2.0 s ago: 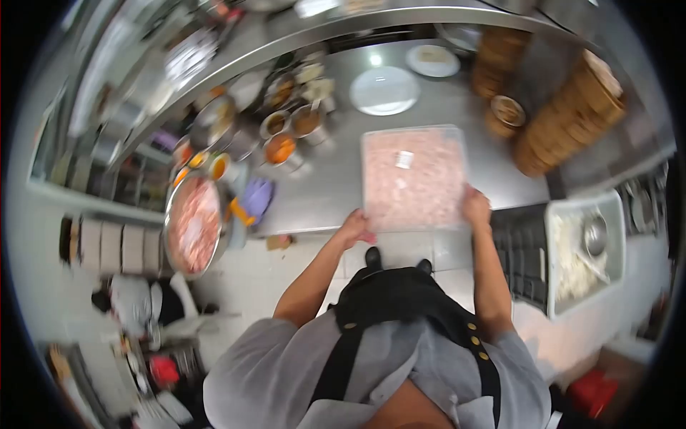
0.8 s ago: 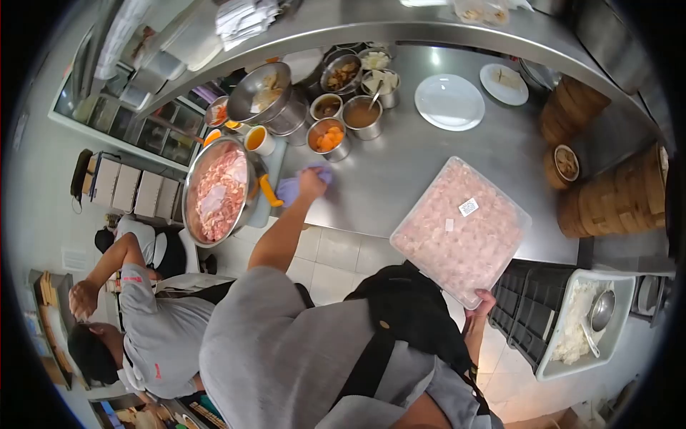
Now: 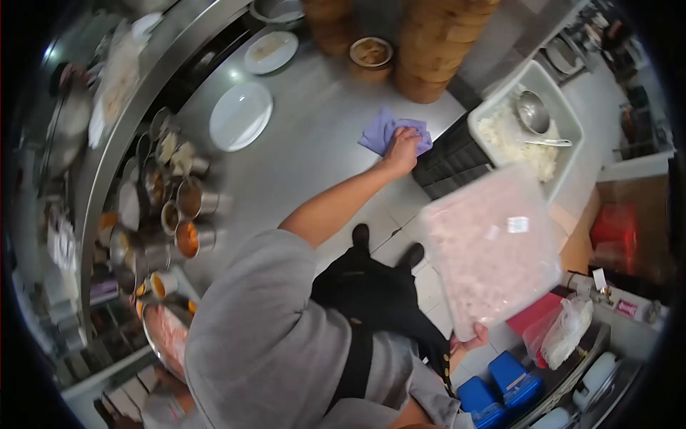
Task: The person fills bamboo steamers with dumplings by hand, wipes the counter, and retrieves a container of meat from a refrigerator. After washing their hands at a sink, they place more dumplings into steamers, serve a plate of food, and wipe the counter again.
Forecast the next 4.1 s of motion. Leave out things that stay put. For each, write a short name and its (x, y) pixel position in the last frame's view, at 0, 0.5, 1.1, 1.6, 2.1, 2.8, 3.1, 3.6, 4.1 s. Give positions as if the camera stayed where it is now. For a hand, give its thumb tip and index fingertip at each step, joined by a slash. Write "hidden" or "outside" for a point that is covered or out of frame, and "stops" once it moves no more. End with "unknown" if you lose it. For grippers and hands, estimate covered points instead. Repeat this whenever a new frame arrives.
clear lidded tray of pink dumplings: (491, 249) (573, 289) (608, 238) (637, 200) (642, 140) (652, 104) hidden hidden hidden
purple wiping cloth: (392, 134) (237, 286) (444, 314) hidden hidden hidden hidden hidden hidden
left hand: (413, 147)/(422, 134) (248, 237)/(234, 223) (625, 176)/(619, 184) (645, 161)/(640, 169) (639, 101)/(633, 105) (628, 92)/(627, 96) (611, 88)/(609, 93) (634, 64)/(632, 64) (608, 35)/(608, 34)
right hand: (474, 328)/(476, 305) (551, 345)/(556, 325) (599, 290)/(596, 272) (635, 237)/(635, 226) (651, 165)/(648, 155) (656, 121)/(654, 117) unknown

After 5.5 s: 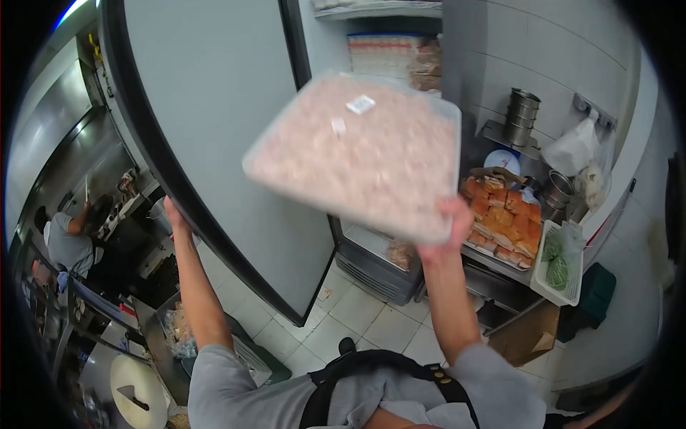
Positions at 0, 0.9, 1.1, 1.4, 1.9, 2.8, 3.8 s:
clear lidded tray of pink dumplings: (362, 156) (383, 27) (380, 26) hidden hidden hidden hidden
gray refrigerator door: (220, 139) (210, 154) (217, 156) (279, 144) (362, 159) hidden hidden
left hand: (171, 186)/(181, 182) (161, 207)/(167, 200) (167, 221)/(173, 213) (233, 189)/(236, 185) (400, 262)/(389, 247) outside unknown
right hand: (445, 199)/(421, 168) (407, 21)/(422, 25) (403, 23)/(407, 27) (371, 148)/(358, 149) (399, 275)/(387, 257) outside unknown

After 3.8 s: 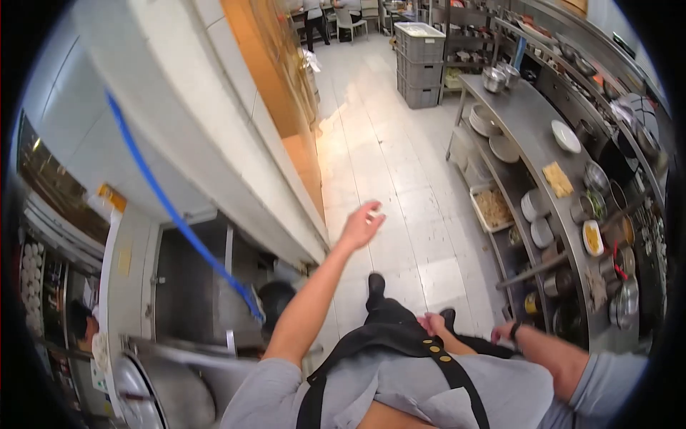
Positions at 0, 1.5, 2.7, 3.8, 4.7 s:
large white oval plate: hidden outside (434, 10) outside (296, 3)
left hand: (382, 215)/(379, 204) (340, 67)/(340, 69) (361, 35)/(361, 36) (353, 31)/(353, 33) (306, 16)/(306, 16)
right hand: (423, 310)/(418, 313) (364, 23)/(363, 23) (443, 22)/(443, 23) (377, 4)/(377, 5) (299, 13)/(299, 14)

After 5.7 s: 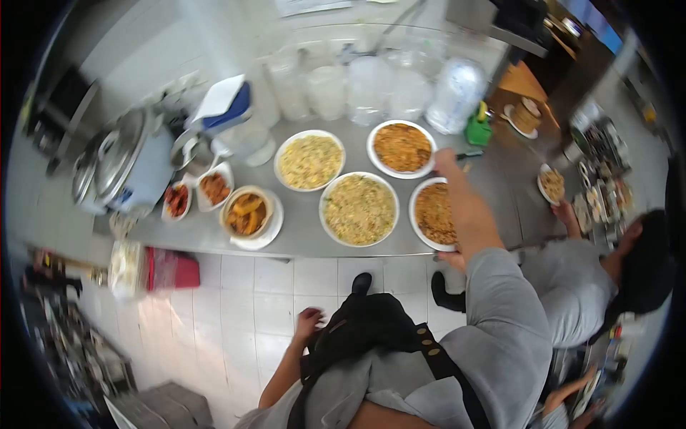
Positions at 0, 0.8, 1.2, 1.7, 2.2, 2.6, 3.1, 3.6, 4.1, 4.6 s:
left hand: (321, 309)/(322, 307) outside outside outside outside outside outside outside outside outside
right hand: (435, 156)/(433, 153) (229, 404)/(220, 401) outside outside outside outside outside outside outside outside

